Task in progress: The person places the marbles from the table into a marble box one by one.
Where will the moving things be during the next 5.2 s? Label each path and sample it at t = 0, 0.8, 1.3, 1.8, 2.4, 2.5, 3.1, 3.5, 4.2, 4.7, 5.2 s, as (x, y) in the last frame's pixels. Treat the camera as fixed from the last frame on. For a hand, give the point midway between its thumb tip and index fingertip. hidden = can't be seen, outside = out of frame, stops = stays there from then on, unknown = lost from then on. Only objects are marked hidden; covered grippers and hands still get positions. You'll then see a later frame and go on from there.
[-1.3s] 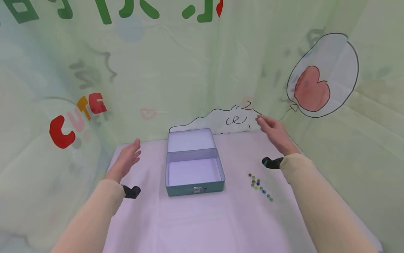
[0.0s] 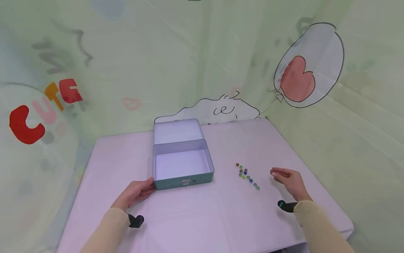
pale green glass marble: (258, 188) (258, 188) (256, 175) (226, 157) (194, 160) (192, 161) (185, 164) (191, 173) stops
right hand: (280, 170) (266, 188) (265, 174) (236, 155) (203, 159) (201, 160) (194, 163) (197, 157) (258, 157) (255, 168) (255, 171)

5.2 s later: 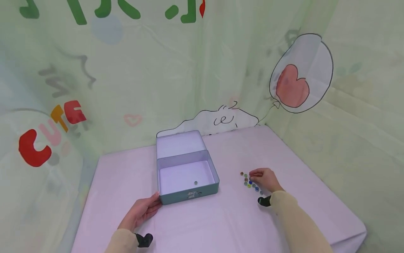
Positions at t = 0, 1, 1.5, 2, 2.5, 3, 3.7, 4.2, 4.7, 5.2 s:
reddish brown glass marble: (251, 178) (222, 164) (195, 172) (188, 176) (187, 177) (190, 183) stops
gray-blue glass marble: (261, 192) (261, 192) (261, 192) (261, 192) (261, 192) (261, 192) (261, 192) (261, 192) (261, 192) (255, 180)
right hand: (259, 177) (232, 161) (204, 170) (196, 175) (195, 175) (202, 166) (263, 175) (271, 191) (270, 192) (264, 177)

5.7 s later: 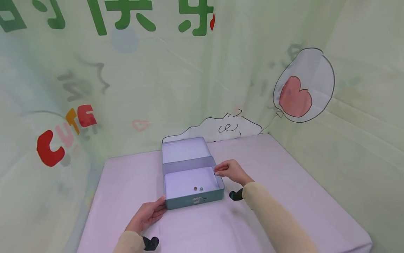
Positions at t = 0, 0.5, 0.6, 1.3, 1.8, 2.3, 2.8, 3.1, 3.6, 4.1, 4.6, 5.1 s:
gray-blue glass marble: (215, 174) (198, 177) (197, 177) (198, 183) stops
blue swirl glass marble: (261, 196) (261, 196) (261, 196) (261, 196) (261, 196) (261, 196) (262, 196) (262, 197) (263, 188) (225, 175) (197, 179) (187, 192)
right hand: (224, 172) (207, 176) (206, 177) (205, 177) (234, 166) (268, 179) (270, 194) (270, 194) (270, 185) (234, 171) (206, 177) (197, 182)

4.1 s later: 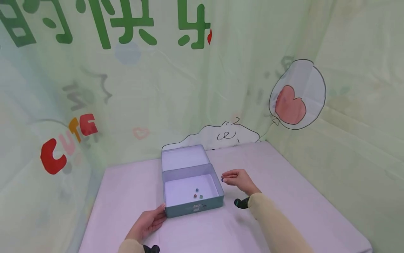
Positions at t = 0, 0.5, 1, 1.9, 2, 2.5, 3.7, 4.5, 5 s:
blue swirl glass marble: (223, 180) (194, 183) (189, 193) stops
greenish clear glass marble: (257, 199) (257, 199) (257, 199) (257, 199) (257, 199) (257, 199) (257, 197) (264, 190) (235, 181)
right hand: (232, 177) (205, 183) (196, 189) (210, 177) (222, 174) (262, 184) (266, 198) (273, 189) (245, 180)

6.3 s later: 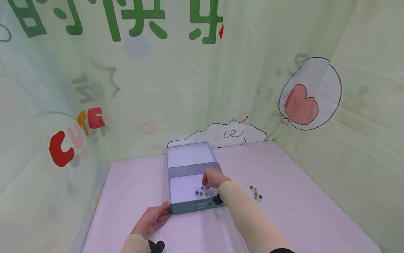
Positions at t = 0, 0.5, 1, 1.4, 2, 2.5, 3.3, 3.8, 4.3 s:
dark blue glass marble: (260, 197) (260, 197) (260, 197) (260, 197) (260, 197) (261, 197) (258, 189) (236, 180) (217, 180)
right hand: (214, 187) (215, 186) (221, 178) (256, 177) (269, 191) (269, 195) (267, 187) (245, 177) (225, 178)

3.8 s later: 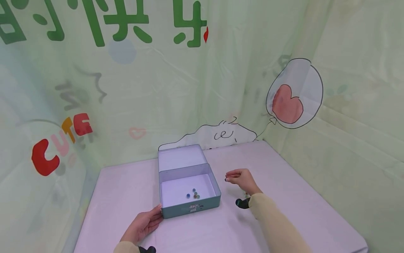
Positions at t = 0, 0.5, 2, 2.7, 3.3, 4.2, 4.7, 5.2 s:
dark blue glass marble: (226, 180) (207, 181) (198, 189) (199, 194) stops
right hand: (235, 177) (216, 179) (207, 188) (206, 185) (237, 171) (260, 195) stops

